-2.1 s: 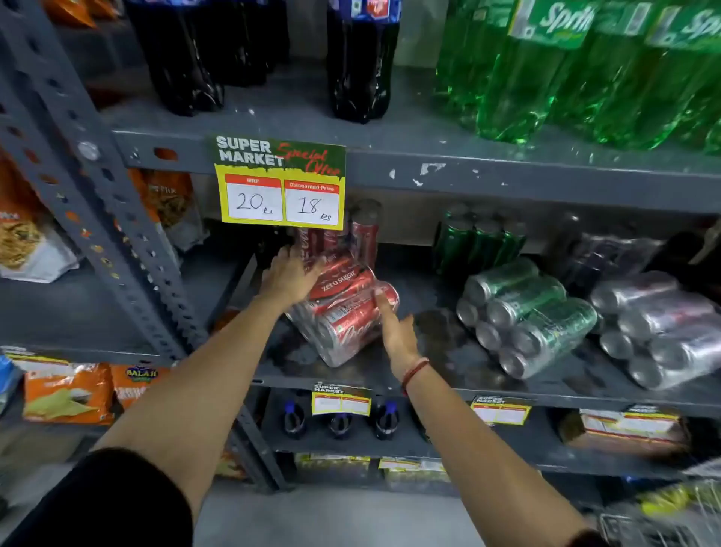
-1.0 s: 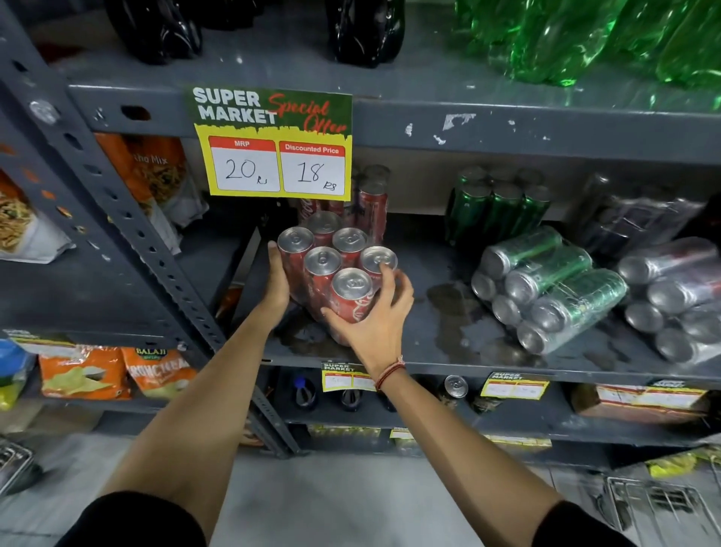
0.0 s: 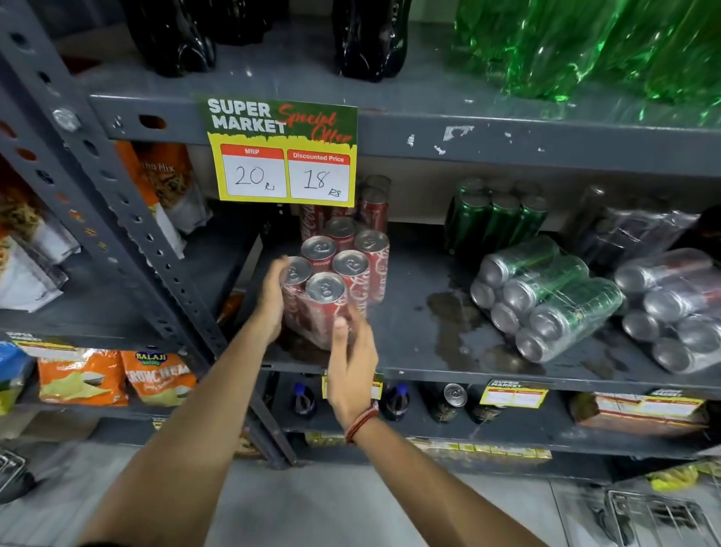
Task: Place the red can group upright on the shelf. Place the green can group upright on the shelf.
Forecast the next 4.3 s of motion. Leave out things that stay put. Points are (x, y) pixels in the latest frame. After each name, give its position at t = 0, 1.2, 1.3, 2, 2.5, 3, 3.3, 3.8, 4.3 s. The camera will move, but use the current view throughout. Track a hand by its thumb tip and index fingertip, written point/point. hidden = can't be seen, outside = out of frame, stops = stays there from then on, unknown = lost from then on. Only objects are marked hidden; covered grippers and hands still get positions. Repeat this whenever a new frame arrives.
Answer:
red Coca-Cola can six-pack: (335, 282) (335, 280) (332, 280) (292, 286) stops
green can six-pack: (546, 298) (546, 298) (546, 298) (558, 303) (551, 303) (544, 293) (522, 296) (534, 294) (551, 297)
left hand: (287, 255)/(310, 269) (296, 270)/(307, 270) (294, 271)/(303, 271) (559, 258)/(531, 233) (553, 243)/(510, 252) (490, 234)/(495, 250) (465, 247)/(492, 259) (547, 306)/(488, 300) (503, 250)/(480, 264)
right hand: (338, 318)/(347, 297) (359, 275)/(388, 264) (358, 277)/(388, 263) (618, 290)/(603, 313) (606, 285)/(588, 309) (537, 307)/(579, 283) (510, 324)/(552, 295) (586, 297)/(552, 293) (566, 339)/(560, 316)

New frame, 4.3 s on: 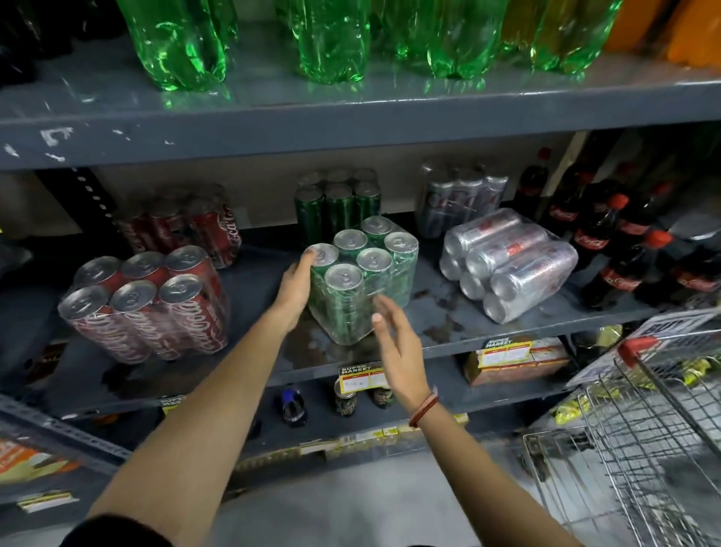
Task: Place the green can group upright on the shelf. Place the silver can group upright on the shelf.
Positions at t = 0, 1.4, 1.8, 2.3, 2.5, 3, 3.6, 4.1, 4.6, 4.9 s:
silver Diet Coke can six-pack: (508, 264) (508, 264) (511, 266) (503, 267) (495, 265) (478, 262) (493, 253) (508, 256) (499, 255) (497, 255)
left hand: (316, 240)/(317, 257) (350, 234)/(327, 219) (502, 230)/(482, 203) (497, 220)/(464, 228) (468, 218)/(448, 231) (427, 227)/(434, 241) (515, 266)/(469, 264) (460, 228)/(470, 242) (512, 308)/(455, 270) (486, 302)/(446, 266)
right hand: (374, 316)/(375, 295) (487, 251)/(488, 251) (548, 252)/(564, 283) (546, 244)/(538, 282) (528, 250)/(557, 266) (494, 279)/(551, 247) (542, 243)/(530, 242) (544, 282)/(537, 274) (524, 296)/(535, 263) (521, 303)/(537, 272)

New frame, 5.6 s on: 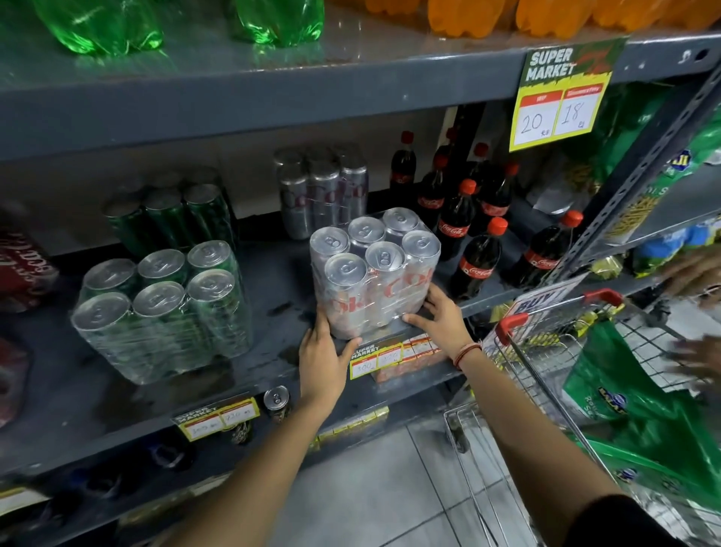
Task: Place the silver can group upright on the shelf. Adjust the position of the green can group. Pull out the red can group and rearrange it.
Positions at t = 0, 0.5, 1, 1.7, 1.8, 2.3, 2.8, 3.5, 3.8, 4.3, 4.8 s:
red Coca-Cola can six-pack: (11, 381) (11, 381) (11, 381) (11, 381) (11, 381) (11, 381) (11, 381) (11, 381) outside outside outside
green can six-pack: (164, 311) (164, 311) (164, 311) (164, 311) (169, 314) (175, 336) stops
silver Diet Coke can six-pack: (373, 273) (375, 280) (377, 279) (394, 273) stops
left hand: (360, 338)/(318, 302) (355, 345)/(316, 309) (351, 344)/(318, 308) (162, 374)/(104, 344) (170, 382)/(122, 339) (155, 406)/(111, 361) (156, 414)/(118, 368) outside outside outside outside
right hand: (402, 320)/(414, 285) (401, 328)/(414, 294) (402, 329)/(416, 294) (207, 355)/(257, 304) (206, 362)/(251, 303) (234, 383)/(257, 326) (230, 396)/(259, 342) outside/(7, 395) outside outside outside/(2, 404)

